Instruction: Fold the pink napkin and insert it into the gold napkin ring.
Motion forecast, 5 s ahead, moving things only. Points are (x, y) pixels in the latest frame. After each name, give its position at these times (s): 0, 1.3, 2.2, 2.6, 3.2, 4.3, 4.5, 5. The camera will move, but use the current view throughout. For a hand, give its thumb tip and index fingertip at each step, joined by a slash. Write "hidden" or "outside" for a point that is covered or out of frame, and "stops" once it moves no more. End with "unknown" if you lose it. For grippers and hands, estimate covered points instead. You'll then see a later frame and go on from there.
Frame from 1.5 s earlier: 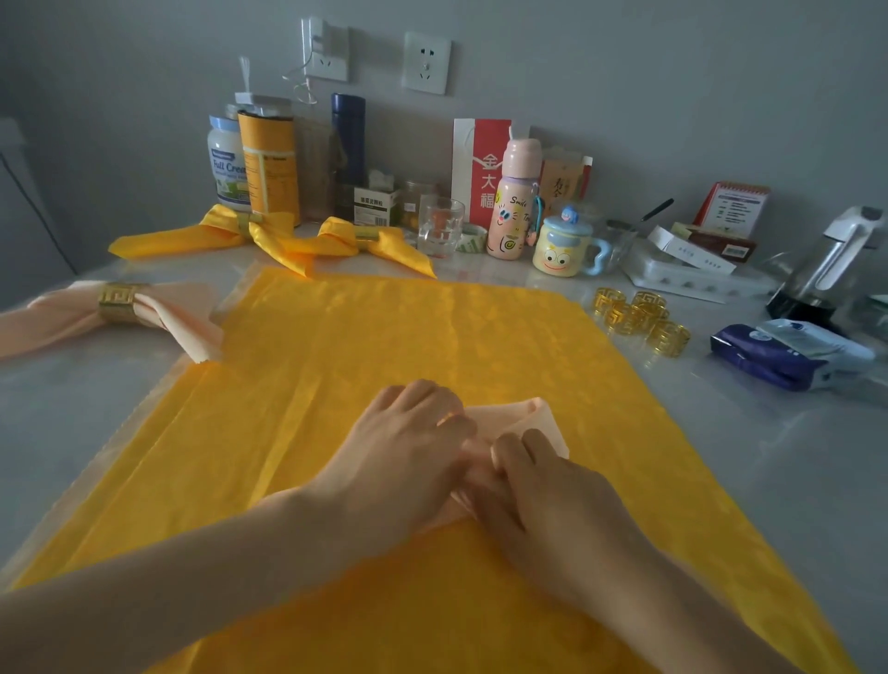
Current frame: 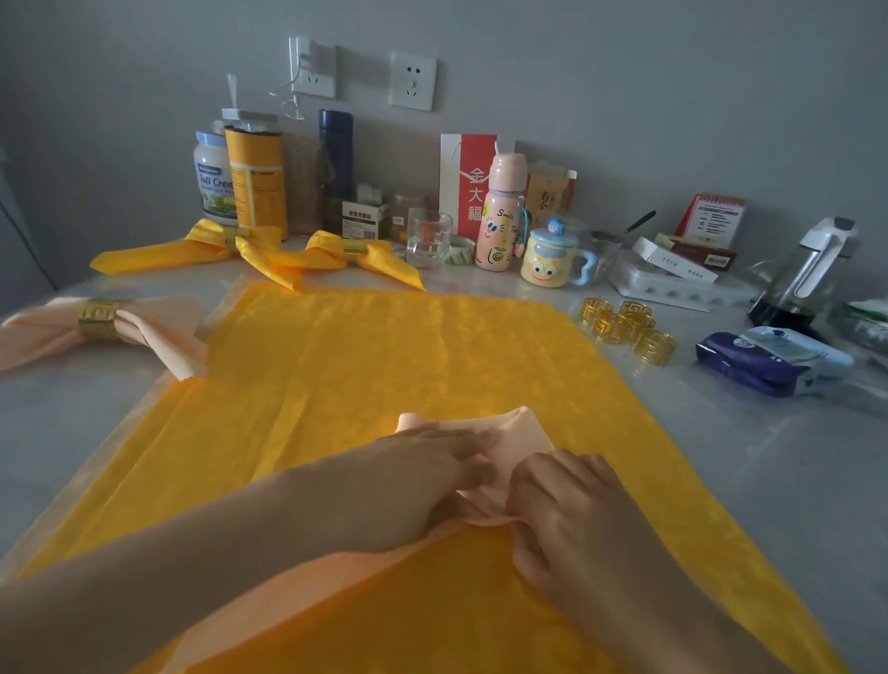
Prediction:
pink napkin: (486, 472) (472, 453) (483, 450) stops
gold napkin ring: (655, 347) (659, 351) (674, 494) (681, 503) (731, 494) (607, 519) (627, 510) (604, 509)
left hand: (484, 493)/(505, 470) (600, 502)/(572, 490) (587, 486)/(595, 499) (589, 492)/(600, 502) (586, 480)/(599, 496) (574, 478)/(581, 485) (603, 500)/(621, 466) (589, 537)/(619, 477)
right hand: (521, 537)/(520, 540) (662, 342)/(664, 352) (679, 513)/(692, 535) (684, 496)/(690, 532) (783, 522)/(726, 523) (593, 506)/(570, 536) (620, 490)/(582, 514) (672, 474)/(639, 523)

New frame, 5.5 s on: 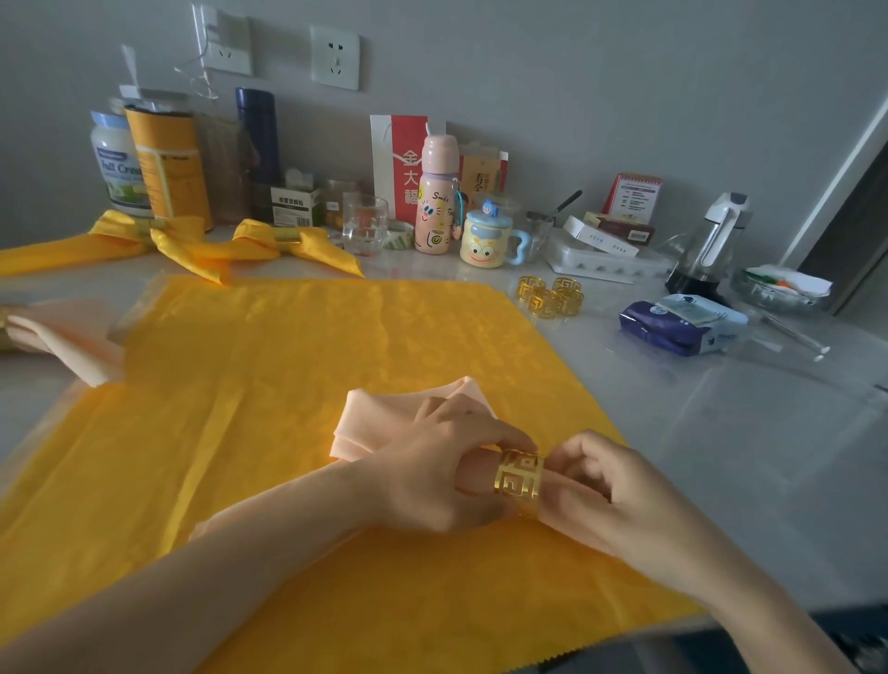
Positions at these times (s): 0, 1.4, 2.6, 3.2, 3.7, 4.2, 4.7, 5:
pink napkin: (416, 431) (432, 452) (426, 464) (423, 449) (417, 439) (410, 441) (407, 431) (410, 438)
gold napkin ring: (519, 481) (506, 478) (439, 449) (439, 448) (433, 436) (421, 443) (427, 434) (426, 443)
left hand: (516, 504)/(543, 442) (459, 491)/(493, 419) (446, 481)/(470, 427) (445, 481)/(468, 408) (437, 470)/(461, 412) (434, 489)/(471, 417) (429, 474)/(456, 409) (420, 398)/(424, 379)
right hand: (530, 488)/(535, 476) (491, 475)/(499, 497) (501, 489)/(527, 515) (440, 460)/(452, 447) (489, 388)/(487, 380) (424, 377)/(436, 369) (440, 426)/(445, 411) (435, 429)/(432, 428)

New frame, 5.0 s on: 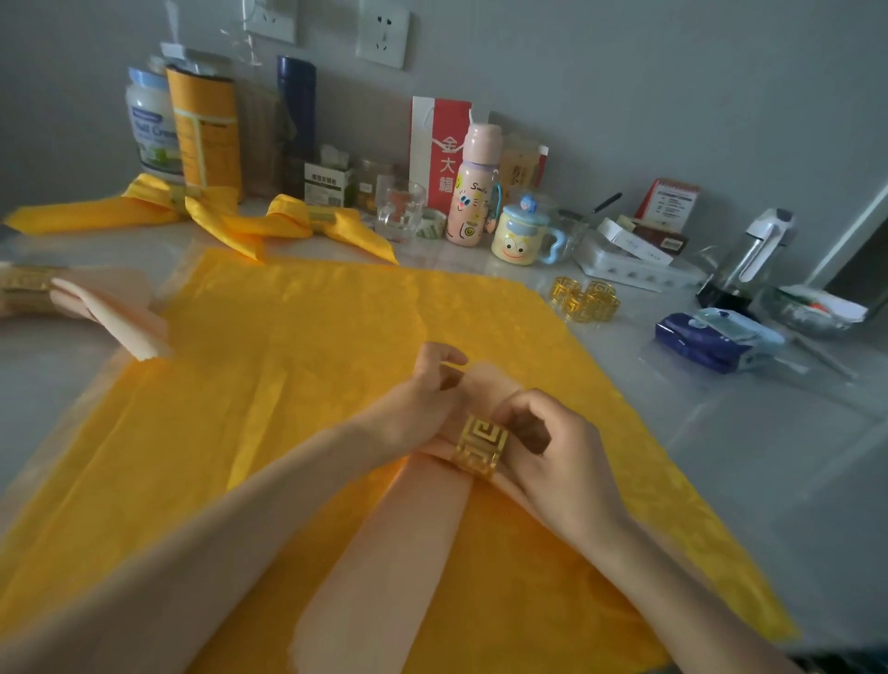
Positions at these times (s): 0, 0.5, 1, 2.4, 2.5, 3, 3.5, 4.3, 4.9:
pink napkin: (458, 438) (465, 450) (463, 451) (468, 457) (460, 460) (456, 477) (443, 472) (456, 439) (457, 339)
gold napkin ring: (480, 446) (497, 450) (493, 451) (501, 452) (500, 452) (498, 455) (486, 451) (472, 430) (471, 334)
left hand: (465, 397)/(471, 378) (485, 415)/(477, 389) (474, 419)/(495, 416) (483, 430)/(484, 426) (509, 429)/(529, 397) (525, 474)/(544, 429) (501, 467)/(523, 424) (493, 447)/(470, 373) (449, 316)/(453, 320)
right hand: (487, 432)/(489, 432) (506, 454)/(499, 472) (505, 453)/(513, 497) (501, 448)/(507, 489) (504, 444)/(518, 488) (491, 453)/(502, 487) (480, 456)/(499, 476) (501, 426)/(500, 427) (503, 301)/(487, 334)

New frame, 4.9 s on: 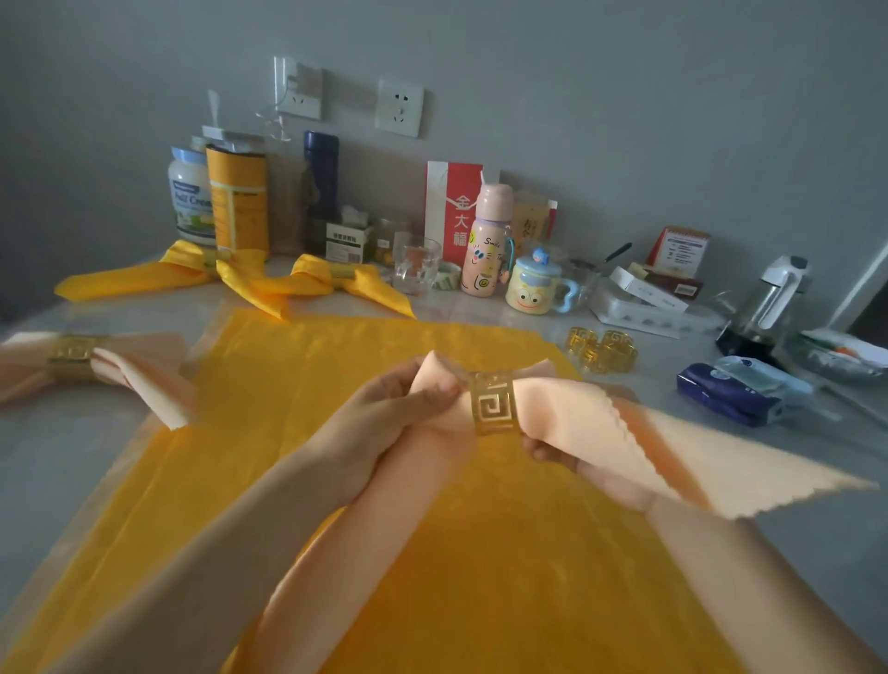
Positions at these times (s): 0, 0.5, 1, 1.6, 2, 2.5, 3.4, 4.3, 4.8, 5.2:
pink napkin: (479, 407) (434, 406) (443, 416) (439, 424) (437, 444) (441, 443) (440, 471) (447, 442) (444, 444) (449, 455)
gold napkin ring: (493, 403) (470, 407) (482, 418) (481, 423) (479, 434) (470, 434) (452, 471) (461, 441) (457, 444) (420, 456)
left hand: (470, 385)/(474, 388) (445, 375)/(444, 378) (458, 453)/(465, 376) (462, 396)/(401, 439) (454, 473)/(443, 461) (447, 434)/(428, 412) (427, 433)/(426, 445) (406, 397)/(398, 405) (378, 388)/(396, 369) (446, 488)/(436, 441)
right hand: (523, 371)/(507, 400) (437, 449)/(441, 358) (434, 459)/(441, 402) (433, 449)/(457, 390) (449, 475)/(450, 401) (438, 475)/(445, 407) (473, 456)/(466, 455) (512, 428)/(517, 440) (510, 415)/(531, 428) (496, 393)/(493, 390)

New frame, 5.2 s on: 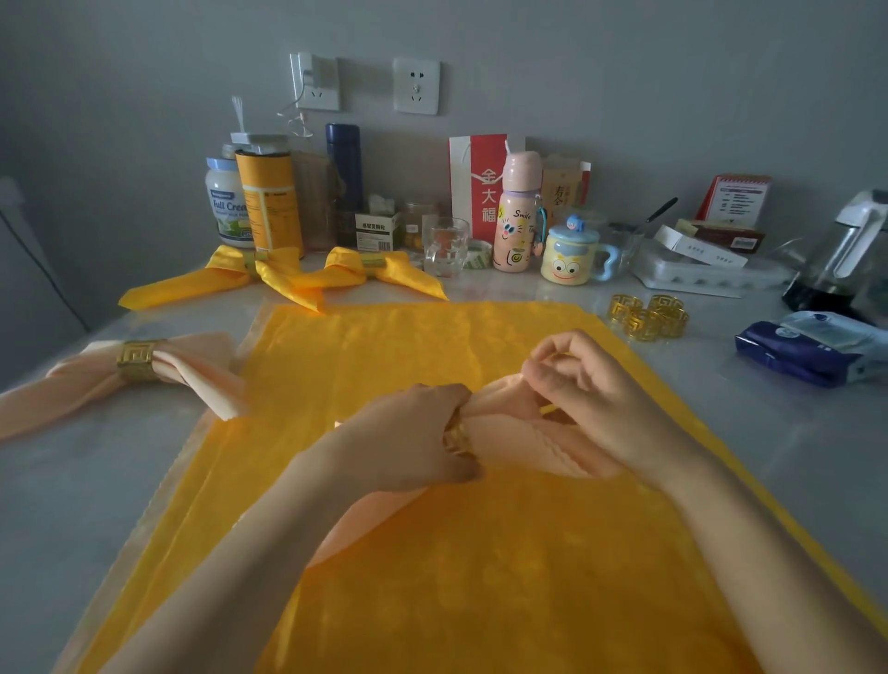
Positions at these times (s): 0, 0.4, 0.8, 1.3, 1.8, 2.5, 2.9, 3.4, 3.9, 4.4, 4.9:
pink napkin: (486, 434) (459, 407) (444, 405) (488, 423) (488, 368) (491, 371) (491, 369) (467, 369) (14, 467) (11, 489) (11, 489)
gold napkin ring: (458, 436) (434, 407) (427, 400) (463, 426) (496, 363) (502, 369) (504, 368) (479, 369) (29, 462) (20, 480) (20, 480)
pink napkin bow with gold ring: (139, 361) (139, 361) (139, 361) (139, 361) (139, 361) (139, 361) (139, 361) (139, 361) (139, 361) (139, 361) (171, 340)
left hand: (485, 467)/(473, 421) (460, 427)/(439, 407) (475, 424)/(439, 414) (504, 486)/(485, 425) (441, 374)/(426, 393) (436, 329)/(425, 397) (458, 368)/(469, 375) (428, 377)/(447, 383) outside outside (104, 357)/(97, 365)
right hand: (528, 368)/(527, 365) (488, 417)/(487, 422) (512, 469)/(529, 504) (485, 439)/(469, 411) (533, 357)/(520, 356) (531, 379)/(516, 362) (526, 371)/(509, 363) (512, 362)/(489, 364) (78, 457)/(100, 447) (140, 388)/(171, 382) (185, 337)/(223, 348)

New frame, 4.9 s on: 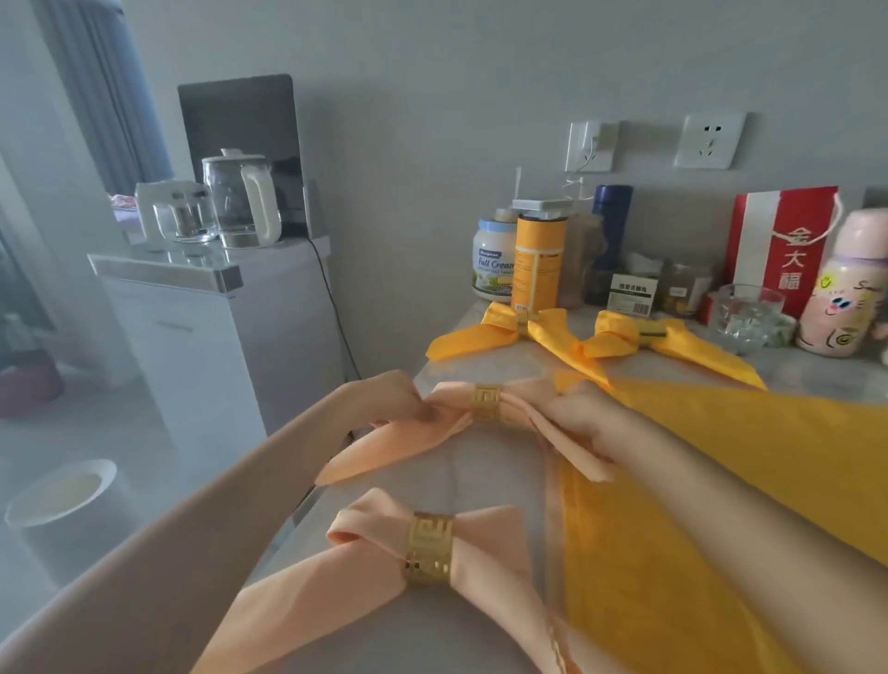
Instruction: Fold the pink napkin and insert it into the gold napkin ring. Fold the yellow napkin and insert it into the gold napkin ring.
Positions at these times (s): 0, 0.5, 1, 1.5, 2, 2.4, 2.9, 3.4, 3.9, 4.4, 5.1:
pink napkin: (419, 553) (419, 553) (467, 509) (521, 464) (497, 451) stops
gold napkin ring: (430, 548) (430, 548) (449, 500) (476, 471) (500, 446) stops
pink napkin bow with gold ring: (486, 403) (505, 368) stops
yellow napkin: (770, 542) (770, 542) (770, 542) (770, 542) (770, 542) (855, 609) outside outside outside (861, 634) (847, 618)
left hand: (436, 413)/(423, 416) (447, 387)/(447, 373) (439, 511)/(470, 491) (509, 469)/(560, 399) outside/(883, 532) outside outside outside outside outside outside/(808, 508)
right hand: (512, 407)/(535, 419) (557, 371)/(578, 359) (533, 474)/(528, 470) (747, 486)/(744, 484) outside outside outside outside outside outside outside

